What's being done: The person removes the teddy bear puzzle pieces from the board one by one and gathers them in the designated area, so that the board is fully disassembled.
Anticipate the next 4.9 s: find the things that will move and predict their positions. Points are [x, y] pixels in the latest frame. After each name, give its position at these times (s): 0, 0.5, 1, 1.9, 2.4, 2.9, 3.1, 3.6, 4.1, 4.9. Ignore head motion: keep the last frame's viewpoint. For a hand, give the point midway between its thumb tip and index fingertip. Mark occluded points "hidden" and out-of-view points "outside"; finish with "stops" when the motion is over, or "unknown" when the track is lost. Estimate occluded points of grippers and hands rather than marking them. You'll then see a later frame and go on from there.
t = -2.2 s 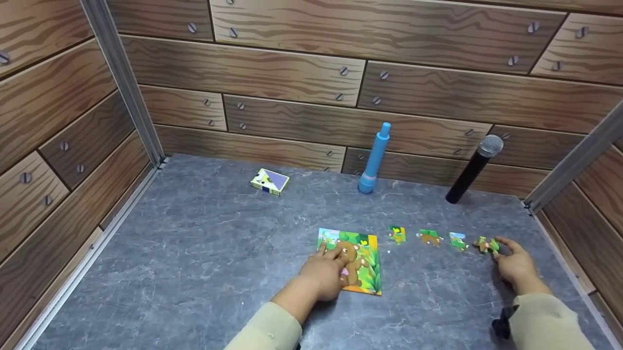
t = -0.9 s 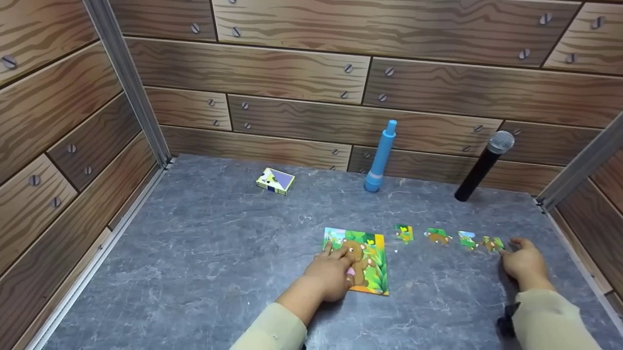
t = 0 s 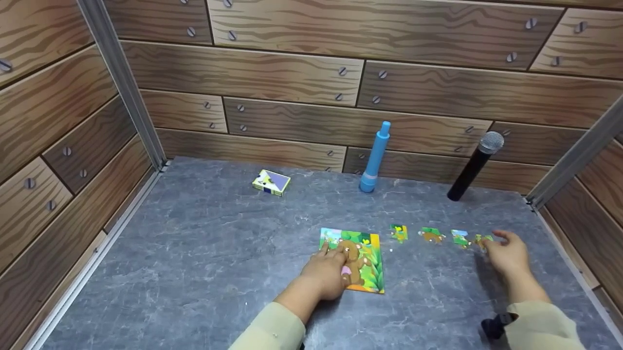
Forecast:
brown puzzle piece with bear face and chest: [352, 256] [352, 256] [352, 256] [352, 256] [351, 256] [351, 256] [351, 257] [361, 256] [383, 252] [402, 258]
right hand: [493, 237] [453, 220] [399, 230] [361, 261] [362, 263] [365, 262] [366, 261] [375, 255] [397, 255] [416, 261]

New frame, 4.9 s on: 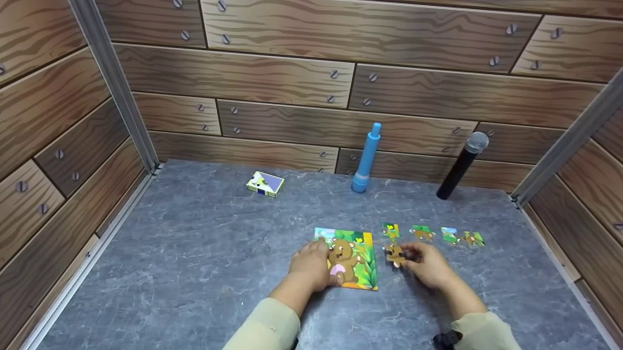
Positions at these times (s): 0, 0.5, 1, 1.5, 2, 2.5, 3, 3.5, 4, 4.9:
right hand: [407, 258] [407, 260] [407, 260] [406, 259] [408, 259] [395, 256] [358, 257] [343, 258] stops

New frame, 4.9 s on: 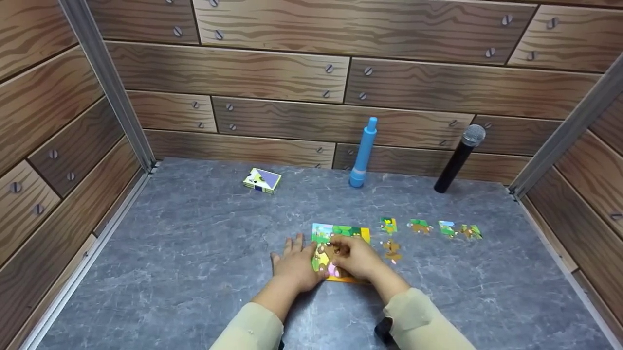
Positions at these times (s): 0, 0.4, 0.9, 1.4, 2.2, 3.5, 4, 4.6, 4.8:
brown and green puzzle piece with bear nose: [324, 251] [325, 250] [328, 249] [328, 250] [327, 249] [422, 241] [430, 247] [426, 251] [425, 252]
right hand: [339, 253] [339, 253] [340, 254] [342, 254] [341, 253] [434, 243] [442, 250] [439, 253] [438, 254]

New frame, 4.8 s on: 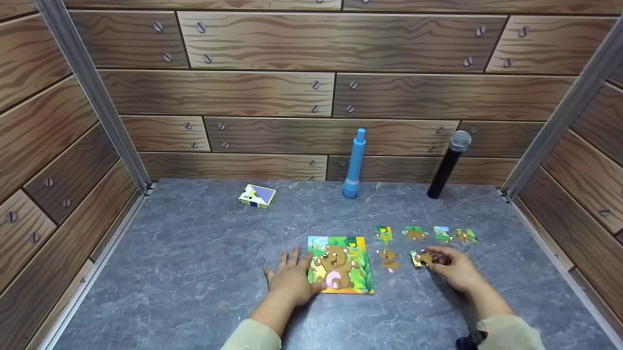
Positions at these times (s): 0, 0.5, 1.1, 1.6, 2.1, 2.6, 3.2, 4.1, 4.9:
right hand: [434, 260] [432, 259] [432, 260] [432, 261] [410, 257] [369, 277] [368, 283] stops

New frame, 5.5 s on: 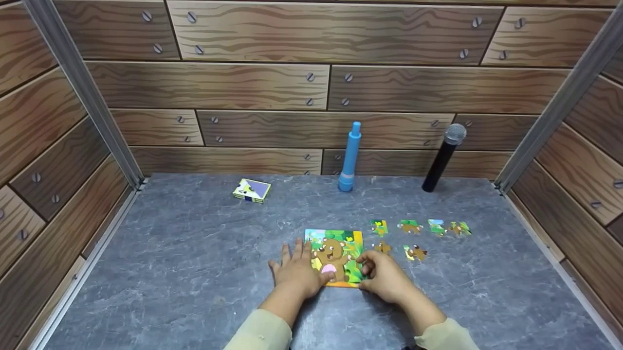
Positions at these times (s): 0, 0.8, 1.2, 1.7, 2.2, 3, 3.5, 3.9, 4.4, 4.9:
green leafy puzzle piece: [355, 270] [369, 261] [403, 249] [435, 241] [448, 243] [447, 252] stops
right hand: [365, 276] [382, 265] [414, 252] [445, 246] [459, 248] [459, 253] [457, 254] [457, 255] [460, 255] [424, 251]

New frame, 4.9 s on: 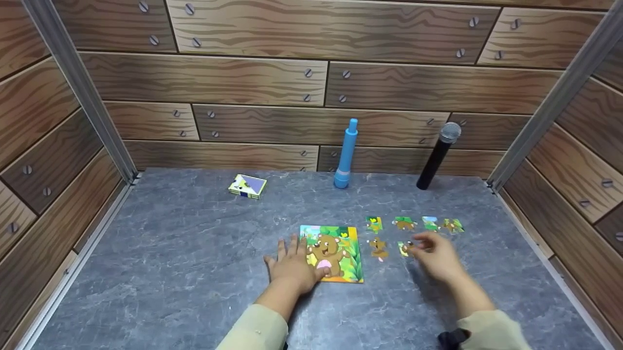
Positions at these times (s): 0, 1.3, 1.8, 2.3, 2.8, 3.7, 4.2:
pink and brown puzzle piece with bear belly: [328, 267] [328, 267] [328, 267] [327, 268] [327, 267] [328, 266] [354, 254]
right hand: [418, 247] [343, 270] [343, 270] [343, 271] [343, 271] [347, 268] [368, 256]

